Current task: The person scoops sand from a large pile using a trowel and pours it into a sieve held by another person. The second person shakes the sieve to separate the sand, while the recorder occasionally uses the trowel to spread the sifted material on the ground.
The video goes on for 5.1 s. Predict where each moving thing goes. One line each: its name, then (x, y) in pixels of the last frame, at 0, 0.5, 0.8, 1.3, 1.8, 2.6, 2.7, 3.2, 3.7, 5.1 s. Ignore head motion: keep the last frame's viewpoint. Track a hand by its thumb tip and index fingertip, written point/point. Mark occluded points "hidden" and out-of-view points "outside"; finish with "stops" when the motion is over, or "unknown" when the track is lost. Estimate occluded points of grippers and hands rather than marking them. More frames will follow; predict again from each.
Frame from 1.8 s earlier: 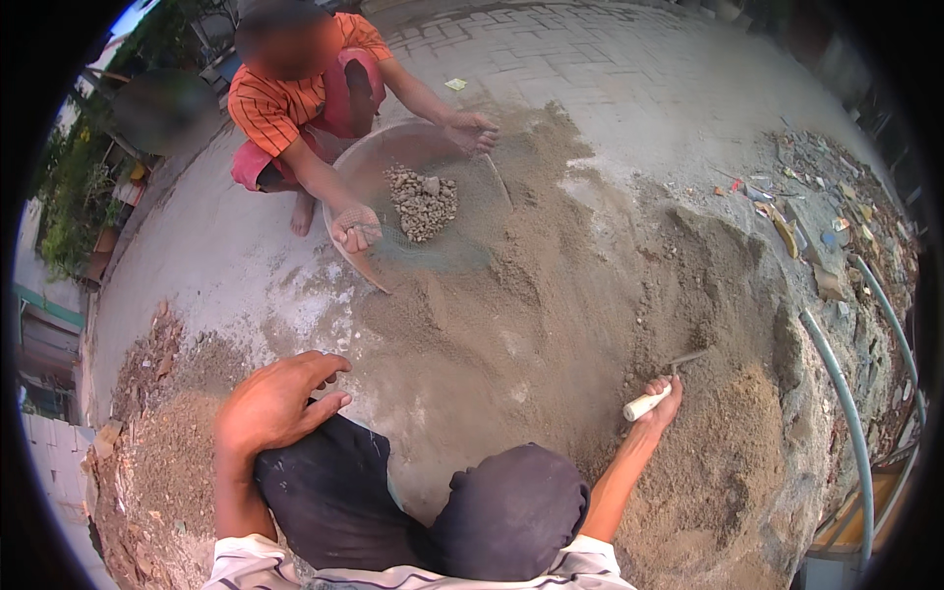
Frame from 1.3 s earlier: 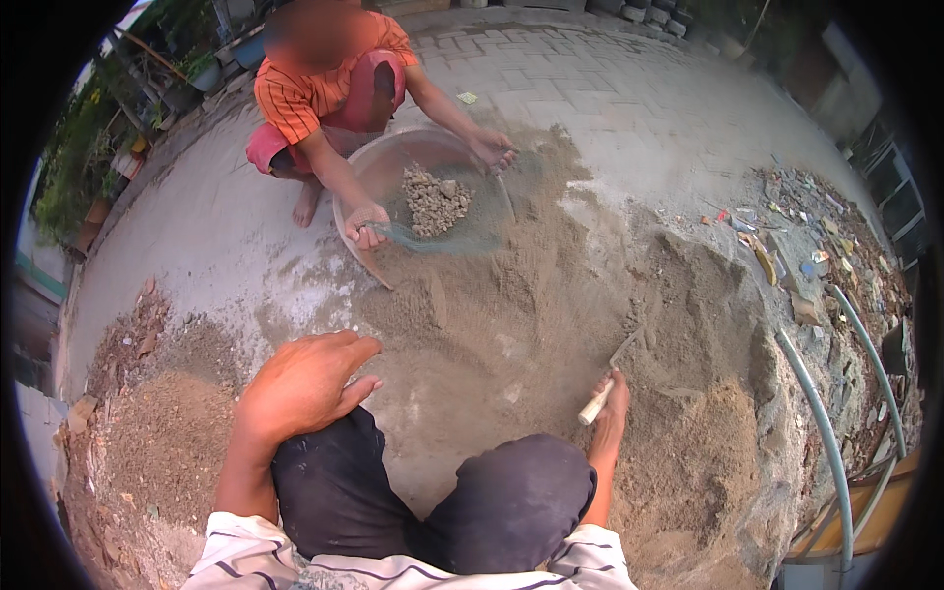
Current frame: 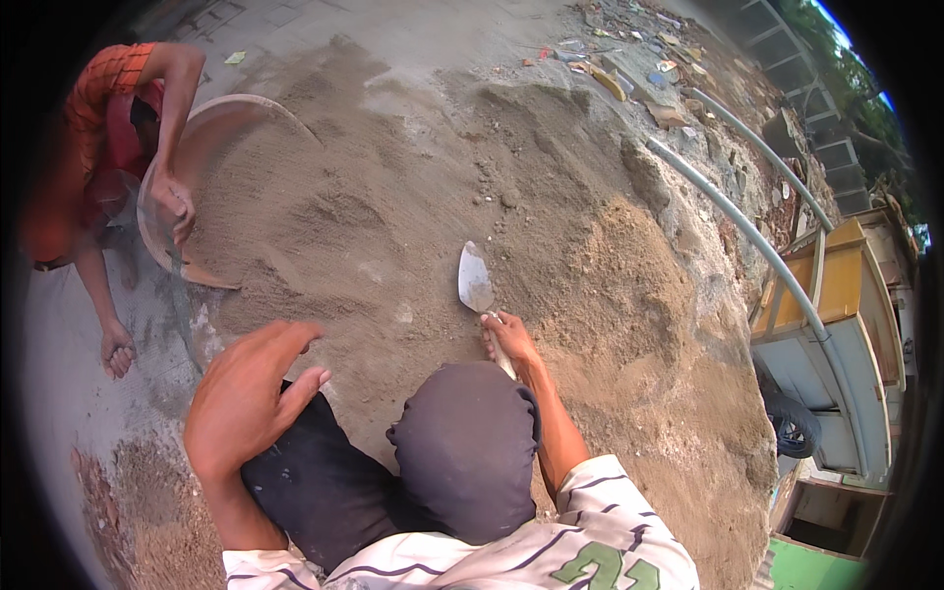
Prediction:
metal trowel with pale handle: (479, 298) (495, 216) (469, 314) (538, 304) (381, 194) (569, 315) (562, 308) (367, 185) (538, 314) hidden
left hand: (317, 380)/(308, 339) (313, 378)/(305, 337) (292, 394)/(280, 350) (303, 417)/(291, 372) (304, 427)/(291, 377) (308, 393)/(297, 346) (301, 401)/(290, 357) (305, 412)/(294, 362) (300, 393)/(287, 350) (329, 382)/(315, 359)
right hand: (483, 319)/(484, 327) (486, 223)/(483, 231) (470, 327)/(470, 337) (531, 296)/(535, 305) (385, 215)/(398, 221) (575, 292)/(574, 300) (566, 292)/(565, 302) (377, 203)/(392, 208) (540, 315)/(539, 322) (485, 235)/(483, 246)

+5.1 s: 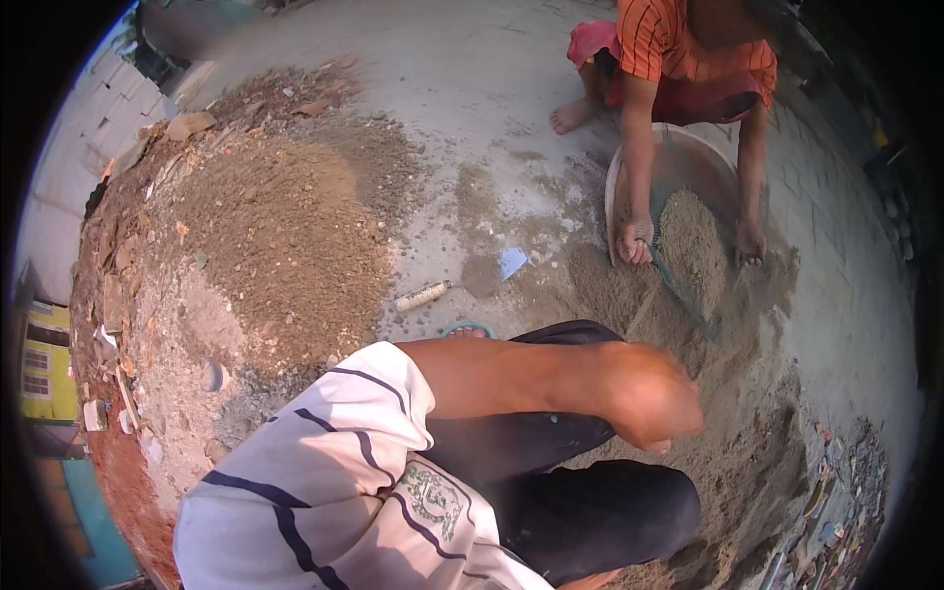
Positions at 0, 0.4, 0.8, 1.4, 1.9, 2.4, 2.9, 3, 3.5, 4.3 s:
metal trowel with pale handle: hidden hidden hidden (762, 343) (611, 584) (629, 569) (745, 342) (751, 335) (651, 535) (752, 331)
left hand: (655, 443)/(662, 422) (653, 440)/(653, 433) (651, 468)/(653, 457) (635, 486)/(659, 465) (650, 452)/(664, 435) (637, 468)/(664, 447) (638, 478)/(670, 458) (641, 475)/(673, 452) (645, 459)/(665, 436) (641, 464)/(669, 439)
right hand: (701, 480)/(690, 480) (715, 529)/(707, 528) (698, 505)/(690, 505) (739, 364)/(734, 373) (626, 586)/(620, 583) (648, 564)/(639, 564) (723, 357)/(721, 368) (729, 356)/(728, 367) (672, 527)/(665, 525) (733, 348)/(732, 357)

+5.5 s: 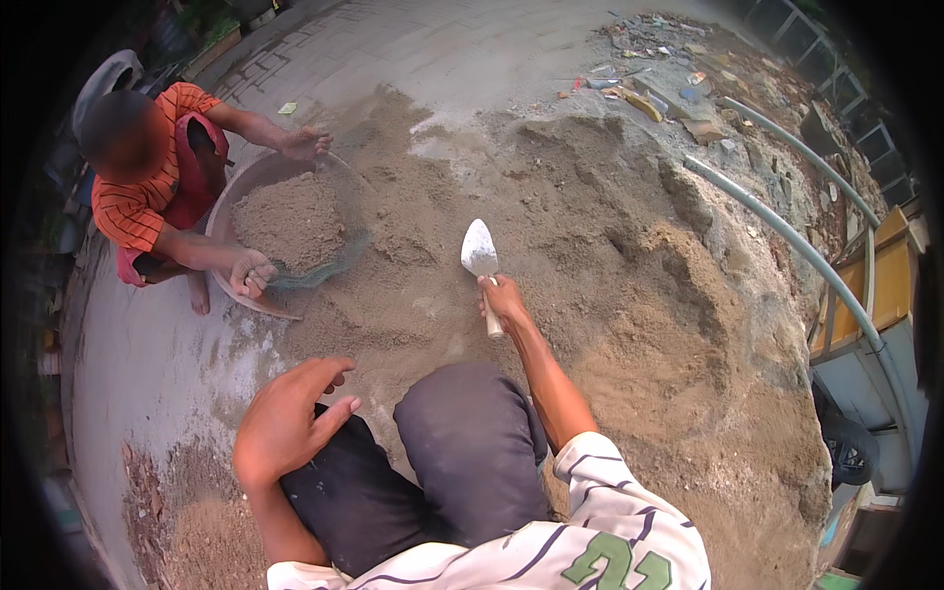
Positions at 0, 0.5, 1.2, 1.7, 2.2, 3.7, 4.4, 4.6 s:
metal trowel with pale handle: (482, 263) (522, 229) (514, 298) (600, 321) (569, 287) (519, 319) (507, 306) (494, 314)
left hand: (356, 407)/(348, 370) (338, 430)/(326, 393) (357, 400)/(351, 363) (368, 395)/(361, 359) (370, 397)/(363, 359) (375, 415)/(373, 372) (338, 460)/(332, 431) (318, 469)/(314, 446)
right hand: (492, 274)/(493, 281) (514, 246)/(510, 252) (520, 321)/(516, 325) (591, 339)/(584, 340) (561, 300)/(555, 308) (569, 421)/(567, 427) (506, 357)/(513, 362) (499, 367)/(503, 366)

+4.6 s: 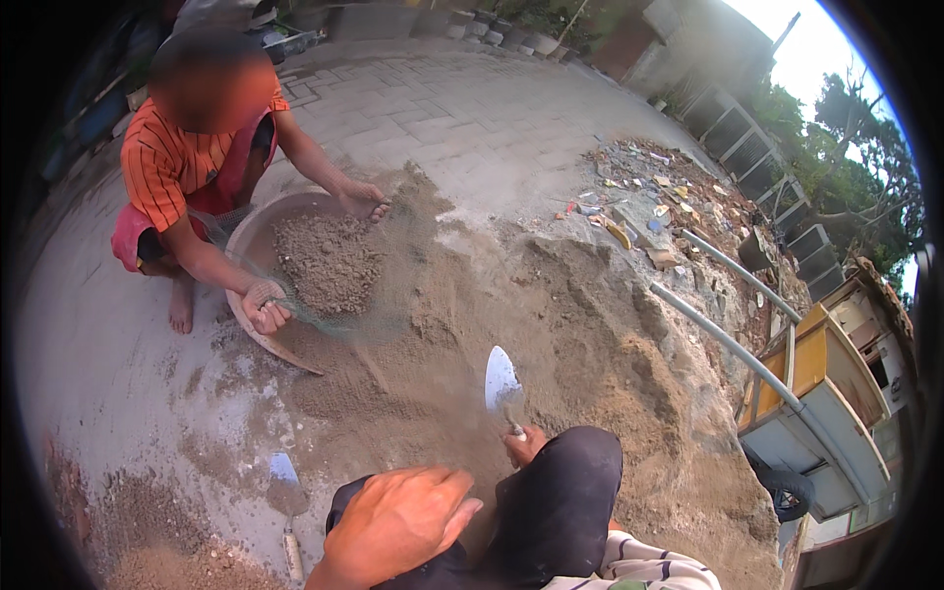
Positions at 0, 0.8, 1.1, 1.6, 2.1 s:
metal trowel with pale handle: (504, 394) (505, 413) (500, 399) (568, 449) hidden
left hand: (478, 510)/(464, 490) (453, 511)/(451, 487) (460, 487)/(452, 464) (473, 467)/(466, 445) (480, 473)/(471, 448)
right hand: (509, 439)/(508, 438) (508, 460)/(511, 465) (531, 480)/(530, 485) (559, 477)/(556, 482) (577, 461)/(575, 466)

